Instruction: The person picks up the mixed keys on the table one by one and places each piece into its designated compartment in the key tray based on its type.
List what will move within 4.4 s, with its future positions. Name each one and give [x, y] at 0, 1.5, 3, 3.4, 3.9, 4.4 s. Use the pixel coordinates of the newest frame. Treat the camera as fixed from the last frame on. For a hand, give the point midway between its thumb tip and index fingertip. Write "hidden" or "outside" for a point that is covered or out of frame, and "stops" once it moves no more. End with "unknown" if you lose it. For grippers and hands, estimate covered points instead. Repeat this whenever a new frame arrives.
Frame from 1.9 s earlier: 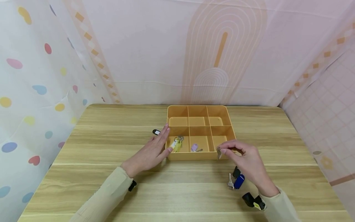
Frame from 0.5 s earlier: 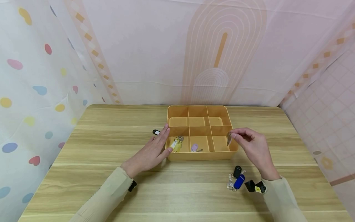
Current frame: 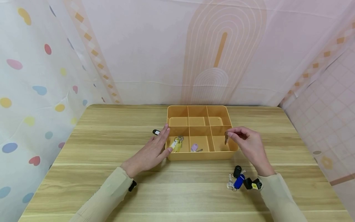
key with pink tag: [226, 138] [219, 143] stops
right hand: [219, 133] [212, 135] [230, 145] [230, 155] [226, 163] [223, 172]

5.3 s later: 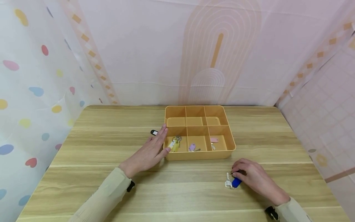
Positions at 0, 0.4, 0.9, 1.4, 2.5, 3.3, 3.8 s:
key with black tag: [235, 173] [236, 169] [239, 165] [240, 165] [245, 155] [237, 138] [230, 129]
right hand: [223, 173] [227, 168] [232, 164] [235, 162] [241, 151] [233, 133] [225, 124]

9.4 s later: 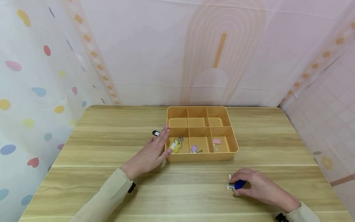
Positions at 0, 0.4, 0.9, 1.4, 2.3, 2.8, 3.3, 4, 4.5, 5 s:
key with blue tag: [237, 184] [237, 185] [236, 184] [237, 179] [239, 174] [233, 169] [230, 165] [222, 154] [216, 140] [212, 126]
right hand: [222, 187] [223, 188] [224, 186] [231, 179] [232, 171] [228, 165] [224, 160] [216, 148] [210, 134] [206, 120]

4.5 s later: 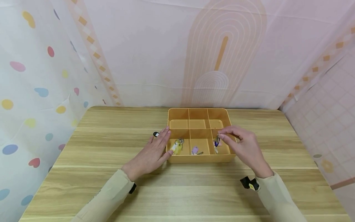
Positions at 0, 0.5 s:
key with blue tag: [217, 142] [213, 128]
right hand: [211, 135] [207, 122]

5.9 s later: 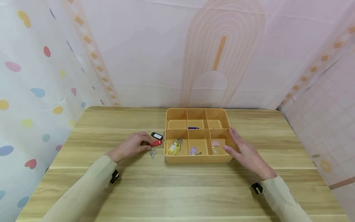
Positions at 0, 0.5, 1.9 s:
key with red tag: [155, 146] [152, 145] [153, 135]
left hand: [145, 146] [143, 145] [147, 128]

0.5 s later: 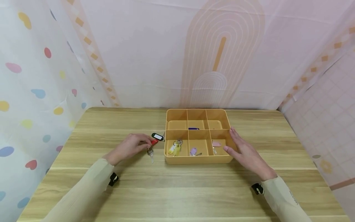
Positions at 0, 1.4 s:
key with red tag: [153, 146] [153, 136]
left hand: [143, 146] [147, 129]

